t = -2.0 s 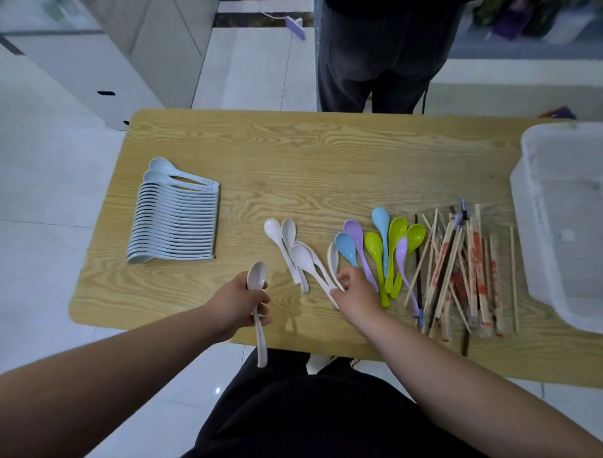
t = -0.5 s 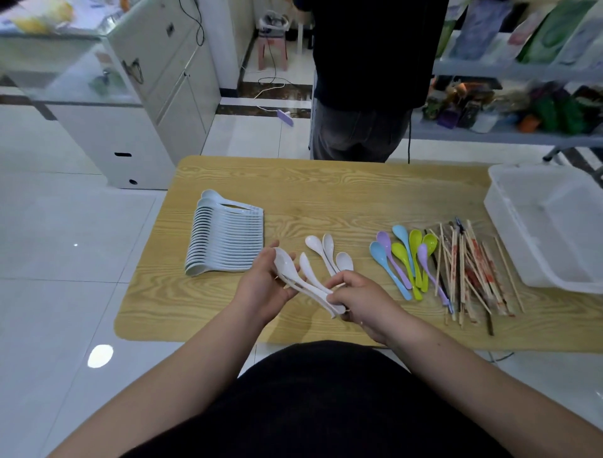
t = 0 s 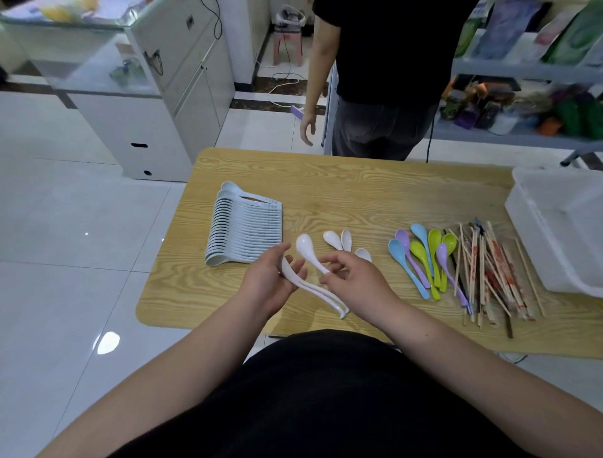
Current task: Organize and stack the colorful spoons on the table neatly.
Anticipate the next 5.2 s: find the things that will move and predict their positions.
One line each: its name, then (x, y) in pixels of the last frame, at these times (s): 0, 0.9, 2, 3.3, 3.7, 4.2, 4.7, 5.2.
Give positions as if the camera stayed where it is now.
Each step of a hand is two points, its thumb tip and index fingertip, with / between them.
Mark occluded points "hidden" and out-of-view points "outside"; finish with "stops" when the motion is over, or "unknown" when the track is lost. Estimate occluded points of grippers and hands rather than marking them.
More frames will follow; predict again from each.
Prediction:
white plastic spoon: (311, 291) (319, 283) (333, 211) (334, 207) (339, 208) stops
white plastic spoon: (314, 286) (321, 283) (332, 216) (333, 212) (340, 212) stops
white plastic spoon: (318, 263) (324, 281) (332, 218) (334, 220) (340, 217) stops
white plastic spoon: (335, 244) (335, 244) (335, 244) (335, 244) (346, 255) (328, 254) (329, 267) (332, 284)
white plastic spoon: (347, 242) (347, 242) (347, 242) (347, 242) (347, 242) (352, 259) (332, 264) (337, 282)
white plastic spoon: (364, 257) (364, 257) (364, 257) (364, 257) (372, 264) (366, 271) (354, 264) (360, 257)
left hand: (292, 248)/(294, 249) (318, 246)/(311, 243) (319, 218)/(322, 210) (322, 213)/(320, 194) (336, 242)/(334, 234) (328, 258)/(323, 248) (320, 248)/(323, 234) (321, 251)/(325, 234)
right hand: (323, 274)/(315, 260) (321, 285)/(315, 294) (345, 219)/(343, 211) (345, 215)/(347, 201) (360, 260)/(366, 244) (362, 283)/(359, 269) (345, 278)/(342, 275) (359, 261)/(356, 273)

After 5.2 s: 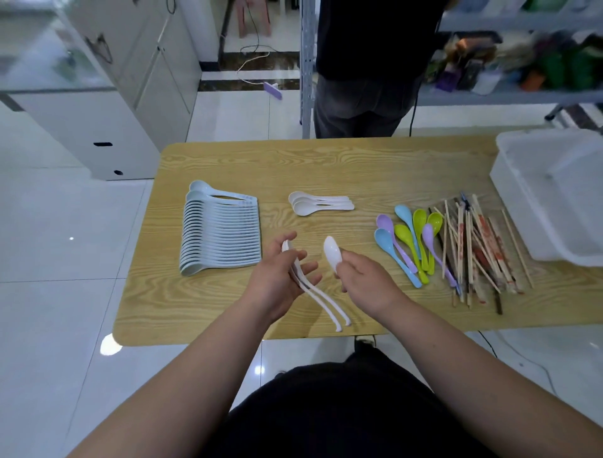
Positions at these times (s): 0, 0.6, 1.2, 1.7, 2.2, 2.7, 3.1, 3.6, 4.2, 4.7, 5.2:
white plastic spoon: (318, 197) (318, 197) (318, 197) (318, 197) (318, 197) (315, 202) (315, 205) (312, 215) (311, 216) (316, 210) (308, 210)
white plastic spoon: (319, 202) (319, 202) (319, 202) (319, 202) (319, 202) (315, 205) (315, 208) (312, 218) (311, 218) (316, 213) (309, 214)
white plastic spoon: (319, 207) (319, 207) (319, 207) (319, 207) (319, 207) (315, 207) (315, 210) (313, 220) (311, 221) (317, 217) (310, 218)
white plastic spoon: (311, 291) (379, 290) (391, 281) (341, 260) (322, 231) (316, 218) (316, 219) (314, 230) (312, 231) (316, 229) (311, 229)
white plastic spoon: (317, 287) (380, 288) (387, 279) (340, 258) (321, 228) (316, 215) (316, 217) (313, 227) (312, 228) (316, 224) (310, 225)
white plastic spoon: (336, 262) (384, 288) (389, 277) (340, 256) (321, 225) (316, 213) (316, 215) (313, 225) (311, 225) (317, 220) (310, 221)
left hand: (297, 254)/(300, 235) (368, 254)/(358, 238) (378, 273)/(381, 260) (321, 259)/(322, 254) (310, 226)/(302, 222) (303, 215)/(301, 199) (301, 212)/(299, 203) (299, 223)/(297, 213) (299, 226)/(295, 209) (304, 226)/(304, 203) (360, 275)/(361, 257)
right hand: (338, 262)/(337, 274) (379, 281)/(389, 283) (419, 288)/(417, 306) (358, 257)/(356, 252) (336, 234)/(339, 228) (331, 217)/(329, 205) (321, 218)/(328, 204) (319, 227)/(324, 212) (317, 229)/(322, 208) (327, 231)/(325, 211) (401, 268)/(393, 256)

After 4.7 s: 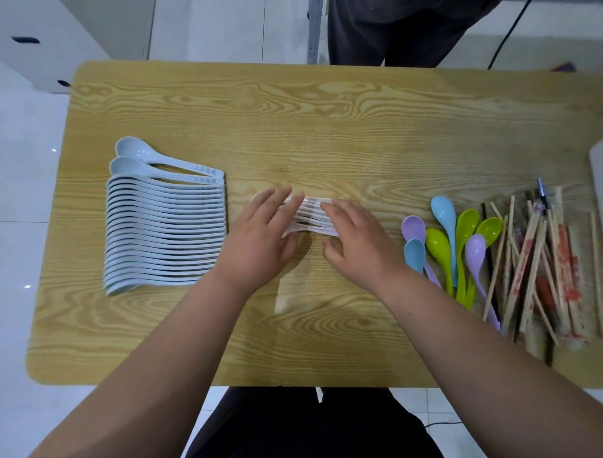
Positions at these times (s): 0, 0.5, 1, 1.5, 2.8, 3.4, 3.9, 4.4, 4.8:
white plastic spoon: (313, 200) (300, 198) stops
blue plastic spoon: (416, 257) (416, 257) (410, 280) (399, 327) (363, 338) (397, 329) (400, 311) (377, 302) (381, 269)
blue plastic spoon: (449, 233) (449, 233) (449, 233) (449, 233) (446, 233) (442, 276) (413, 318) (387, 303) (390, 270)
purple plastic spoon: (419, 244) (419, 244) (419, 244) (419, 244) (419, 244) (419, 244) (419, 244) (419, 244) (415, 259)
purple plastic spoon: (477, 274) (477, 274) (477, 274) (477, 274) (477, 274) (477, 274) (477, 274) (475, 258) (467, 256)
left hand: (290, 233)/(293, 196) (368, 329)/(373, 296) (416, 255)/(385, 242) (396, 299)/(401, 272) (353, 298)/(362, 289) (375, 263)/(394, 273) (415, 284)/(423, 281) (388, 254)/(387, 248) (404, 226)/(390, 211)
right hand: (327, 240)/(326, 205) (432, 323)/(422, 297) (524, 322)/(502, 306) (471, 244)/(470, 222) (438, 215)/(450, 204) (426, 264)/(444, 278) (413, 335)/(407, 333) (482, 276)/(488, 270) (475, 265)/(480, 267)

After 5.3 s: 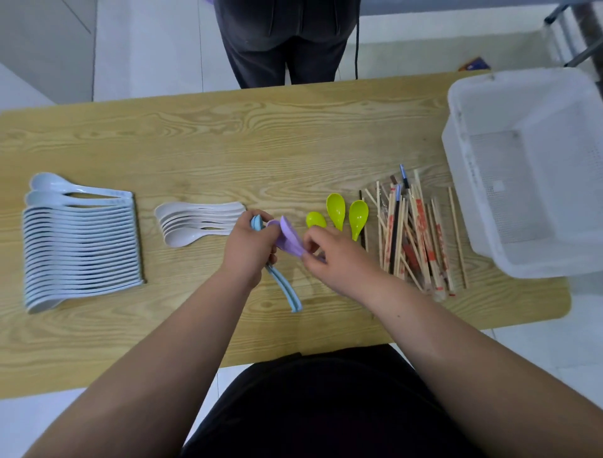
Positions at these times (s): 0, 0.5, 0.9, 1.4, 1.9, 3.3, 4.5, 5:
blue plastic spoon: (274, 272) (250, 300) (238, 334) (241, 332) (253, 318) (303, 175) stops
blue plastic spoon: (278, 270) (253, 299) (238, 337) (242, 335) (254, 319) (304, 178) stops
purple plastic spoon: (287, 244) (249, 284) (242, 330) (233, 325) (253, 311) (304, 182) stops
purple plastic spoon: (296, 242) (252, 285) (242, 332) (234, 326) (255, 312) (305, 185) (303, 189) (306, 190)
green plastic spoon: (317, 223) (317, 223) (317, 223) (317, 223) (317, 223) (317, 223) (317, 223) (318, 253)
green plastic spoon: (336, 213) (336, 213) (336, 213) (336, 213) (336, 213) (336, 213) (336, 213) (338, 226)
left hand: (277, 226)/(271, 224) (219, 251)/(231, 254) (207, 279)/(222, 276) (206, 282)/(221, 284) (234, 273)/(232, 261) (280, 195)/(281, 179) (287, 194)/(283, 167) (323, 237)/(303, 216)
right hand: (304, 255)/(309, 251) (252, 296)/(256, 293) (229, 338)/(227, 330) (223, 327)/(209, 334) (247, 338)/(230, 304) (315, 185)/(315, 176) (327, 198)/(320, 173) (330, 261)/(345, 236)

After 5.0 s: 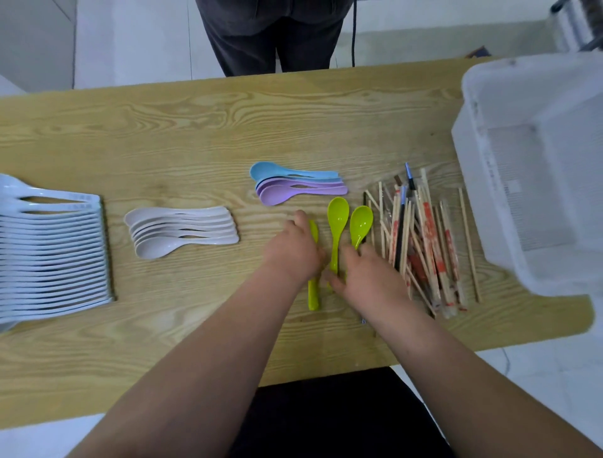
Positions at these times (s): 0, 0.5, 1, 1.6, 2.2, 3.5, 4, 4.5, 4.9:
green plastic spoon: (314, 264) (266, 296) (233, 335) (310, 390) (373, 388) (301, 301) (291, 260) (293, 232) (295, 206)
green plastic spoon: (336, 234) (321, 248) (259, 319) (309, 357) (366, 371) (299, 294) (291, 255) (294, 228) (296, 202)
green plastic spoon: (358, 238) (339, 260) (264, 326) (305, 349) (375, 377) (299, 290) (290, 251) (293, 224) (295, 198)
left hand: (319, 245)/(296, 221) (268, 284)/(274, 262) (249, 296)/(244, 287) (270, 294)/(301, 296) (341, 333)/(335, 321) (279, 295)/(286, 282) (275, 266)/(276, 250) (278, 240)/(277, 227) (279, 214)/(276, 197)
right hand: (327, 273)/(344, 244) (327, 281)/(331, 279) (263, 354)/(266, 355) (311, 353)/(305, 324) (377, 396)/(379, 397) (317, 296)/(317, 281) (309, 263)/(308, 243) (307, 234)/(304, 218) (309, 210)/(309, 190)

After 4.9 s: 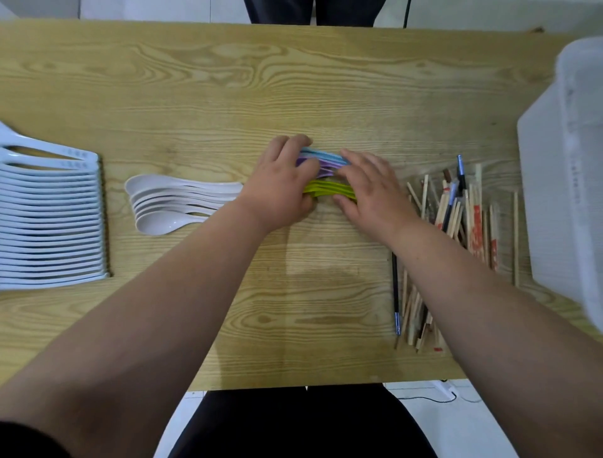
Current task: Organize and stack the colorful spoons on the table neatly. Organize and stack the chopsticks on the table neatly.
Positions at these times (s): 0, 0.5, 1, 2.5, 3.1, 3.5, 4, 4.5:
blue plastic spoon: (322, 154) (313, 206) (315, 209) (313, 194) (311, 189) (313, 190) (307, 179) (307, 179)
blue plastic spoon: (322, 159) (313, 210) (315, 213) (313, 199) (312, 194) (313, 195) (308, 194) (308, 194)
purple plastic spoon: (326, 165) (313, 215) (315, 216) (313, 204) stops
purple plastic spoon: (326, 173) (313, 219) (315, 220) (313, 208) (312, 203) (313, 204) stops
green plastic spoon: (326, 193) (314, 233) (315, 235) (315, 221) (314, 215) (317, 222) (321, 228) (321, 228)
green plastic spoon: (326, 188) (314, 229) (314, 230) (315, 217) (314, 210) (317, 215) (320, 220) (320, 220)
green plastic spoon: (326, 183) (314, 225) (314, 225) (315, 212) (315, 206) (317, 210) stops
left hand: (303, 199)/(302, 179) (291, 237)/(291, 205) (302, 244)/(296, 206) (302, 225)/(292, 190) (292, 218)/(289, 186) (302, 223)/(293, 180) (307, 275)/(305, 235) (377, 374)/(378, 334)
right hand: (338, 198)/(341, 175) (320, 235)/(329, 202) (322, 237)/(332, 202) (318, 223)/(325, 185) (318, 217)/(323, 179) (318, 225)/(324, 176) (356, 273)/(349, 237) (433, 375)/(409, 337)

